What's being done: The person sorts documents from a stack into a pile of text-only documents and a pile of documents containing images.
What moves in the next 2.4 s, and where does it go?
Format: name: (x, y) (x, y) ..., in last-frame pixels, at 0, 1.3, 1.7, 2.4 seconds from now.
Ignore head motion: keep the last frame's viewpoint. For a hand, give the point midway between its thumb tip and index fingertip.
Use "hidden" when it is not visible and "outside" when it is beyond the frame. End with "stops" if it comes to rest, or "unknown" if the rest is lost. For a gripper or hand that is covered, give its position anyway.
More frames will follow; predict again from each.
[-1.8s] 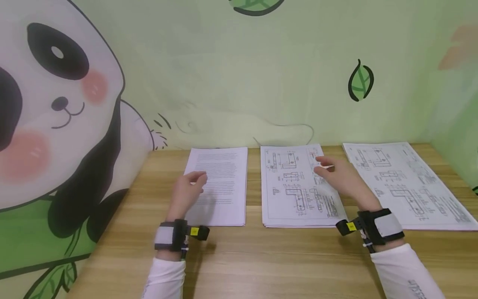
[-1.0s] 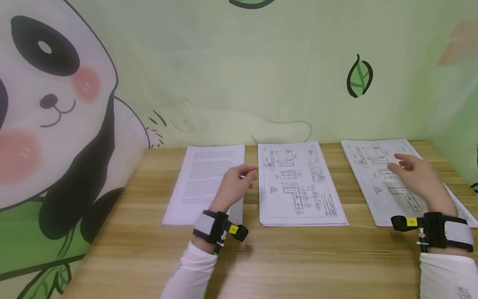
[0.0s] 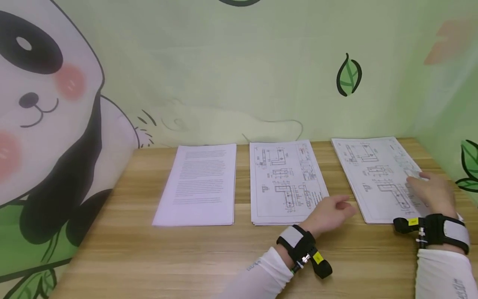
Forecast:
technical drawing sheet: (387, 176) (369, 176) (361, 176) (358, 170)
left hand: (342, 198) (348, 198) (333, 193) (323, 188)
right hand: (401, 173) (395, 169) (380, 169) (377, 164)

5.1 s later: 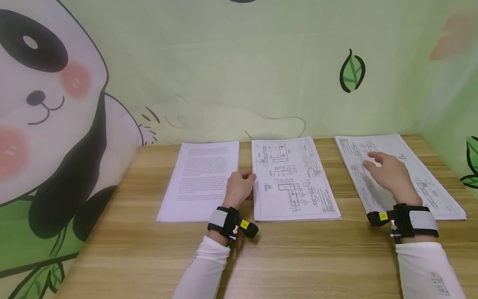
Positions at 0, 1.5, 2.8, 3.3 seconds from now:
technical drawing sheet: (394, 173) (385, 173) (371, 173) (352, 145)
left hand: (251, 171) (346, 193) (344, 188) (312, 169)
right hand: (352, 156) (393, 173) (394, 165) (367, 148)

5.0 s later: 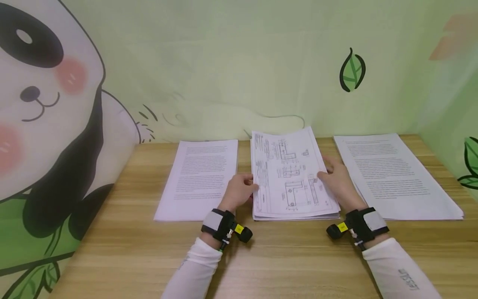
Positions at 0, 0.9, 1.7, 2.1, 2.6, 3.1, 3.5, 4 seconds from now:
text-only sheet: (390, 173) (390, 173) (390, 173) (390, 173) (387, 173) (379, 174) (370, 174) hidden
left hand: (253, 178) (250, 177) (252, 169) (277, 173) (342, 195) (349, 192) (343, 189) unknown
right hand: (312, 162) (306, 165) (387, 160) (399, 169) (397, 171) (394, 168) (390, 168) unknown

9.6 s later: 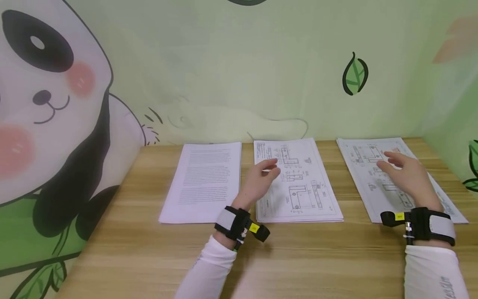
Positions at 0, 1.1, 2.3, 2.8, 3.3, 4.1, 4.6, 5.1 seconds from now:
technical drawing sheet with red stamp: (394, 177) (394, 177) (389, 177) (386, 177) (384, 176) (378, 177) (362, 176) (348, 174)
left hand: (274, 163) (349, 192) (349, 189) (348, 189) (350, 189) (347, 187) (335, 184) (319, 184)

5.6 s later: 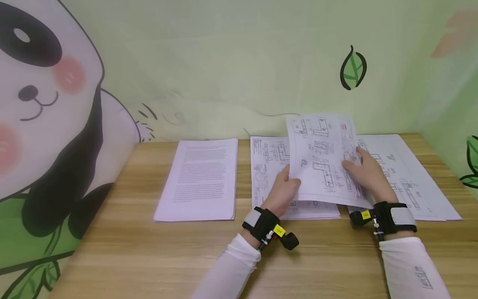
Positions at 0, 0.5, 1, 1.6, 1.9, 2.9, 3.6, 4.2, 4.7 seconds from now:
technical drawing sheet with red stamp: (326, 159) (295, 149) (291, 170) (290, 176) stops
technical drawing sheet with red stamp: (396, 174) (396, 174) (396, 174) (396, 174) (396, 174) (384, 176) (388, 176) (374, 173) (345, 148)
left hand: (292, 168) (258, 160) (252, 177) (250, 180) (250, 173) (341, 186) (339, 182) (333, 183) (300, 165)
right hand: (339, 152) (318, 146) (312, 162) (310, 166) (318, 164) (398, 169) (397, 171) (387, 171) (348, 150)

